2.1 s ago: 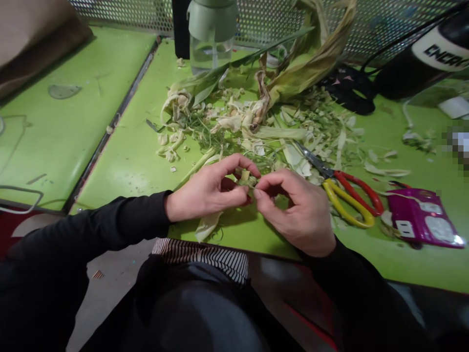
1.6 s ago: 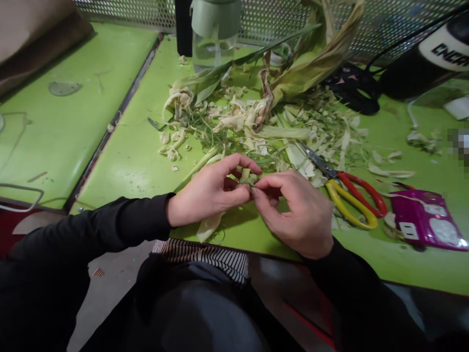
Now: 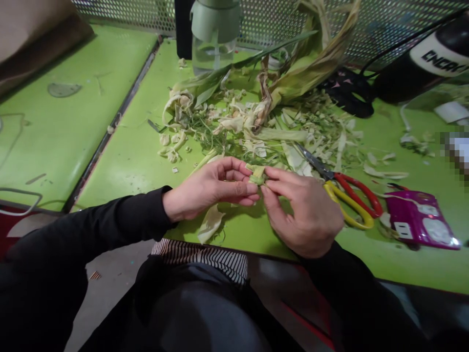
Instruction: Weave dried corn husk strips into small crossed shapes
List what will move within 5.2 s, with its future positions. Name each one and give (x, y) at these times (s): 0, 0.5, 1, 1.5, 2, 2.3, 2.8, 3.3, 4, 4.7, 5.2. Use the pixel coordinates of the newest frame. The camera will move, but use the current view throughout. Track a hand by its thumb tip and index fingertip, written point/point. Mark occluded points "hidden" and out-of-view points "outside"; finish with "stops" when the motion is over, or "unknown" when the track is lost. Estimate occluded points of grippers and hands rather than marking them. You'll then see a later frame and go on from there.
small woven corn husk piece: (257, 176) (255, 181) (259, 182) (258, 188) (256, 188) (261, 184) (256, 182) (254, 192) (252, 188) (254, 187) (255, 202)
left hand: (260, 189)/(245, 172) (258, 193)/(249, 177) (260, 187)/(251, 176) (258, 191)/(250, 180) (256, 200)/(258, 182) (258, 191)/(257, 181) (263, 193)/(252, 180) (264, 212)/(256, 188) (250, 202)/(254, 189) (261, 203)/(258, 185) (270, 209)/(254, 201)
right hand: (264, 188)/(261, 184) (262, 190)/(260, 196) (261, 193)/(268, 184) (269, 185)/(267, 188) (269, 182)/(267, 185) (271, 183)/(272, 179) (259, 190)/(262, 192) (261, 196)/(268, 203) (251, 197)/(258, 206) (261, 182)/(267, 195) (258, 185)/(266, 200)

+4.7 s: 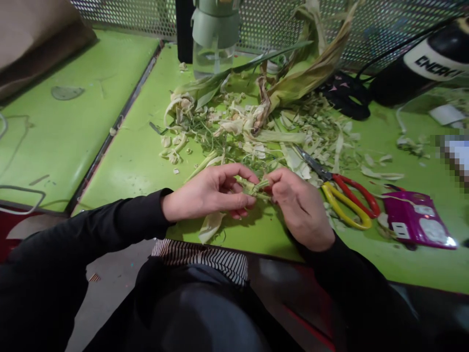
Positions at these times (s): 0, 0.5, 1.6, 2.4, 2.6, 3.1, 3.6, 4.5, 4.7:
small woven corn husk piece: (254, 188) (254, 202) (260, 199) (257, 186) (253, 180) (247, 198) (242, 191) (257, 211) (257, 213)
left hand: (260, 203)/(257, 186) (269, 208)/(253, 201) (260, 205)/(246, 202) (261, 187)/(244, 183) (256, 181)/(246, 170) (250, 205)/(249, 196) (244, 202)/(250, 196) (264, 216)/(264, 217) (264, 225)/(261, 223)
right hand: (260, 183)/(266, 196) (257, 185)/(265, 200) (244, 206)/(249, 197) (246, 196)/(257, 181) (251, 187)/(265, 191) (256, 204)/(257, 216) (252, 192)/(246, 185) (253, 194)/(254, 204) (247, 192)/(248, 200)

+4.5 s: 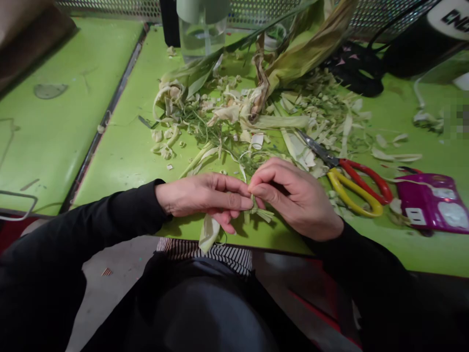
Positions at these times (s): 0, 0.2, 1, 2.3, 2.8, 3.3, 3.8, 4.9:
small woven corn husk piece: (256, 205) (256, 207) (244, 186) (275, 157) (263, 148) (258, 161) (257, 171) (257, 145)
left hand: (263, 210)/(264, 211) (264, 220)/(261, 217) (254, 196)/(250, 188) (281, 159)/(270, 132) (286, 160)/(275, 136) (279, 172)/(267, 152) (275, 179)/(261, 160) (262, 157)/(275, 132)
right hand: (250, 187)/(253, 197) (244, 186)/(246, 193) (250, 185)/(266, 209) (285, 172)/(279, 183) (265, 163)/(266, 183) (269, 179)/(258, 208) (251, 194)/(251, 216) (247, 170)/(246, 200)

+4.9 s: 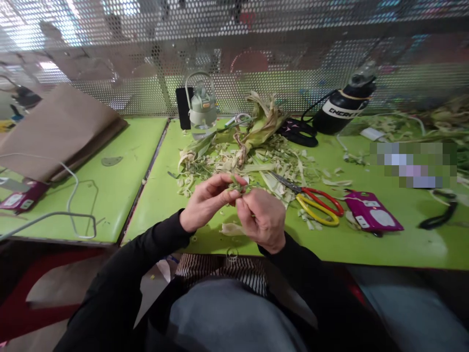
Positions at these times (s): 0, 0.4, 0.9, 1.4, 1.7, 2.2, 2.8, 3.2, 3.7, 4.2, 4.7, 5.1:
small woven corn husk piece: (238, 188) (240, 190) (245, 205) (243, 206) (239, 210) (238, 199) (243, 216) (243, 203) (242, 196) (248, 203) (252, 215) (245, 189)
left hand: (239, 193)/(243, 183) (237, 190)/(242, 186) (244, 209)/(243, 195) (247, 218)/(243, 206) (238, 220)/(237, 211) (239, 204)/(238, 201) (240, 220)/(247, 221) (240, 211)/(244, 206) (242, 193)/(242, 187) (250, 208)/(247, 209) (252, 210)/(250, 212) (240, 194)/(241, 195)
right hand: (237, 199)/(239, 214) (255, 183)/(244, 179) (249, 207)/(245, 202) (249, 212)/(263, 225) (242, 217)/(262, 228) (243, 203)/(255, 214) (246, 216)/(266, 233) (251, 194)/(259, 206) (249, 195)/(248, 194) (252, 208)/(262, 220) (259, 214)/(270, 226) (248, 187)/(254, 197)

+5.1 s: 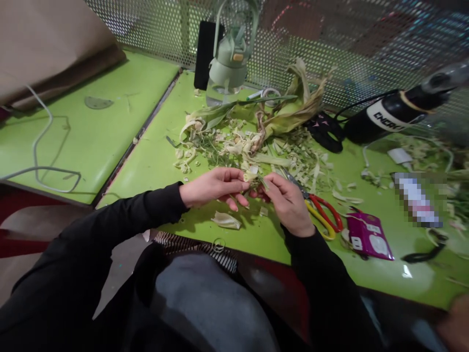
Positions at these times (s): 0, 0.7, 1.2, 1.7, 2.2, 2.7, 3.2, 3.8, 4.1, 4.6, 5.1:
small woven corn husk piece: (256, 182) (252, 182) (251, 192) (252, 189) (251, 188) (260, 208) (261, 215) (254, 193) (249, 192) (245, 190) (249, 195)
left hand: (249, 186)/(249, 188) (260, 191)/(247, 188) (260, 197)/(254, 194) (256, 200)/(253, 191) (254, 196)/(251, 187) (264, 211)/(257, 214) (262, 212)/(259, 217) (256, 203)/(261, 189) (248, 195)/(254, 188) (246, 194)/(255, 188) (248, 195)/(257, 192)
right hand: (260, 180)/(262, 193) (254, 191)/(254, 193) (247, 205)/(251, 222) (261, 186)/(254, 182) (256, 192)/(255, 198) (263, 213)/(271, 230) (264, 222)/(267, 237) (257, 197)/(262, 210) (251, 201)/(258, 196) (249, 194)/(251, 199) (250, 201)/(252, 217)

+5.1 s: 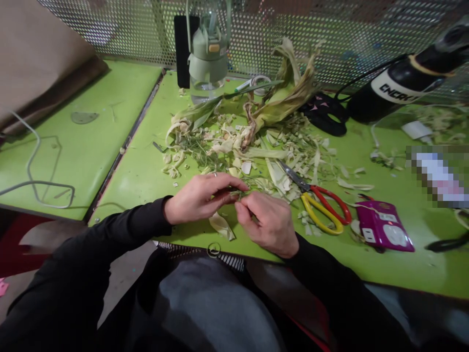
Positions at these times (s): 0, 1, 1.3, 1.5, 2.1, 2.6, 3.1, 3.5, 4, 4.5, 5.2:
small woven corn husk piece: (237, 195) (243, 196) (240, 208) (239, 205) (246, 190) (237, 184) (232, 194) (235, 199) (236, 185) (234, 196) (238, 198)
left hand: (236, 195)/(246, 191) (244, 195)/(241, 202) (242, 209)/(241, 213) (240, 204)/(239, 208) (246, 198)/(242, 193) (239, 193)/(242, 178) (240, 196)/(248, 186) (236, 202)/(243, 191) (240, 190)/(242, 182) (242, 202)/(240, 191) (241, 208)/(241, 197)
right hand: (239, 202)/(243, 217) (261, 183)/(258, 185) (257, 191)/(253, 197) (256, 190)/(254, 196) (274, 179)/(272, 169) (248, 186)/(249, 185) (242, 194)/(243, 204) (242, 206)/(246, 224) (247, 206)/(250, 205) (244, 205)/(247, 218) (246, 198)/(241, 192)

